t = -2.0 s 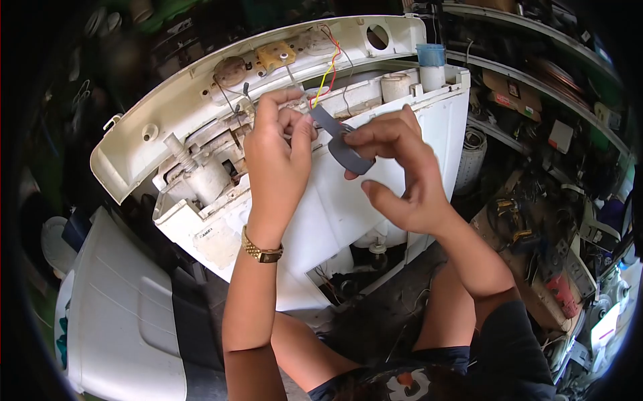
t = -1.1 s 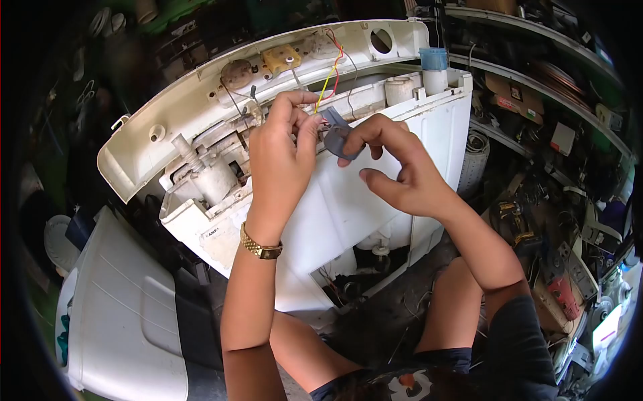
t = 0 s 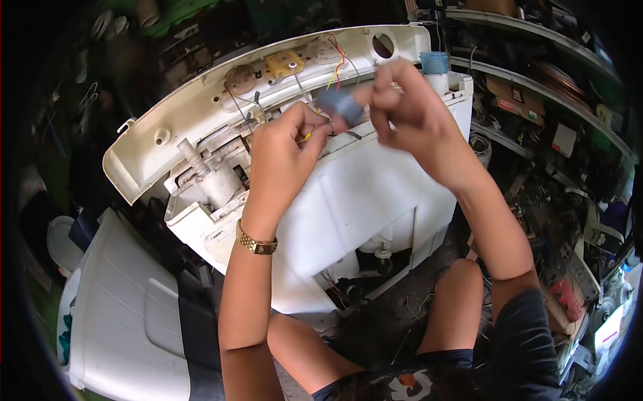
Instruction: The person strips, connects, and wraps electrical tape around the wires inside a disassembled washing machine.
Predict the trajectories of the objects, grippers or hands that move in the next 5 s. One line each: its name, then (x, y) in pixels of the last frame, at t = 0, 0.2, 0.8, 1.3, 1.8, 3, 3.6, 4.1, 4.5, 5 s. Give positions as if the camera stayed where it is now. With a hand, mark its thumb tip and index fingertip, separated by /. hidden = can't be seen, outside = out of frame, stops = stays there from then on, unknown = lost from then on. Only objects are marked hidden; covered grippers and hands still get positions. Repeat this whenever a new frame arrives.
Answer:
gray electrical tape roll: (341, 106) (356, 146) (354, 152) (357, 137) (343, 125) (351, 173) (314, 166) (358, 128) (360, 137) (363, 147)
yellow wire: (331, 80) (323, 88) (321, 87) (321, 86) (325, 90) (334, 112) (343, 123) (346, 88) (346, 109) (340, 100)
left hand: (322, 126)/(321, 118) (317, 118)/(318, 110) (313, 120)/(315, 110) (313, 113)/(309, 114) (316, 121)/(323, 118) (350, 177)/(338, 164) (312, 169)/(320, 156) (356, 150)/(348, 106) (355, 160)/(358, 144) (352, 140)/(351, 135)
right hand: (384, 135)/(373, 91) (392, 167)/(375, 138) (395, 172)/(380, 145) (362, 167)/(358, 105) (335, 134)/(336, 117) (348, 128)/(346, 142) (357, 167)/(363, 173) (361, 168)/(366, 167) (362, 146)/(365, 168) (348, 161)/(355, 135)

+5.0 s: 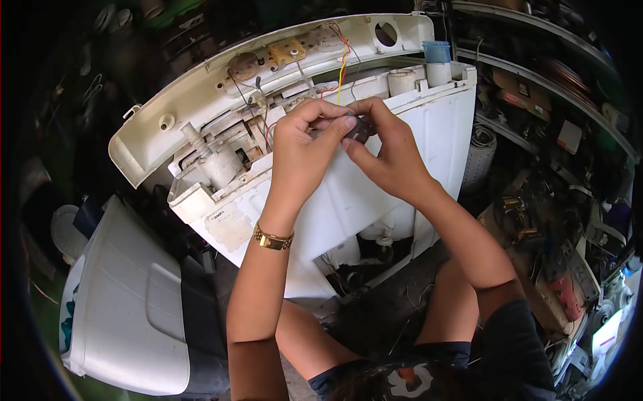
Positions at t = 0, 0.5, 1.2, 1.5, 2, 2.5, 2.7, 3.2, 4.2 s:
gray electrical tape roll: (360, 129) (346, 128) hidden hidden hidden (379, 165) (378, 168) hidden hidden
yellow wire: (340, 85) (340, 84) (343, 86) (342, 97) (340, 107) (347, 107) (337, 120) (347, 121) (340, 116)
left hand: (349, 122)/(348, 118) (338, 109)/(337, 110) (354, 139)/(339, 114) (339, 140)/(333, 129) (334, 159)/(334, 156) (349, 159)/(352, 148) (342, 164)/(343, 159) (370, 221)/(355, 199) (245, 110)/(241, 103)
right hand: (346, 143)/(352, 118) (340, 136)/(351, 130) (350, 125)/(360, 137) (351, 122)/(361, 141) (360, 168)/(365, 164) (356, 164)/(367, 155) (358, 176)/(367, 155) (492, 213)/(495, 203) (337, 145)/(335, 132)

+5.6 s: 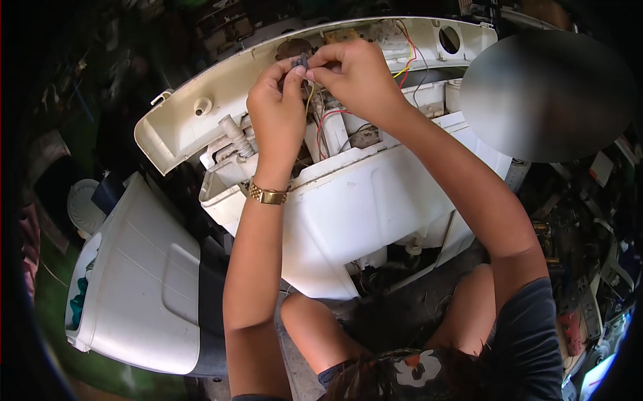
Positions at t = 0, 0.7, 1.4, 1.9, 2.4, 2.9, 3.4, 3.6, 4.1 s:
yellow wire: (310, 92) (324, 66) (294, 72) (314, 76) (325, 65) (318, 66) (378, 38) (381, 38) (365, 44)
red wire: (332, 113) (378, 105) (286, 74) (319, 89) (317, 81) (311, 83) (300, 94) (295, 99) (284, 111)
dark gray wire: (416, 95) (416, 95) (416, 95) (416, 95) (384, 119) (340, 87) (270, 105) (276, 103) (285, 117)
brown wire with taped end: (300, 66) (285, 59) (275, 59) (278, 60) (281, 60) (282, 61) (278, 62) (276, 63) (272, 64)
left hand: (302, 70)/(299, 63) (285, 59)/(294, 53) (270, 62)/(280, 57) (286, 65)/(293, 56) (279, 65)/(286, 56) (280, 67)/(287, 58) (272, 67)/(282, 56) (277, 67)/(285, 57) (267, 69)/(279, 61)
right hand: (308, 73)/(311, 69) (408, 115)/(405, 104) (286, 47)/(279, 48) (312, 48)/(317, 38) (410, 116)/(415, 123) (369, 55)/(344, 40) (269, 57)/(302, 19) (268, 59)/(275, 35) (280, 78)/(282, 68)

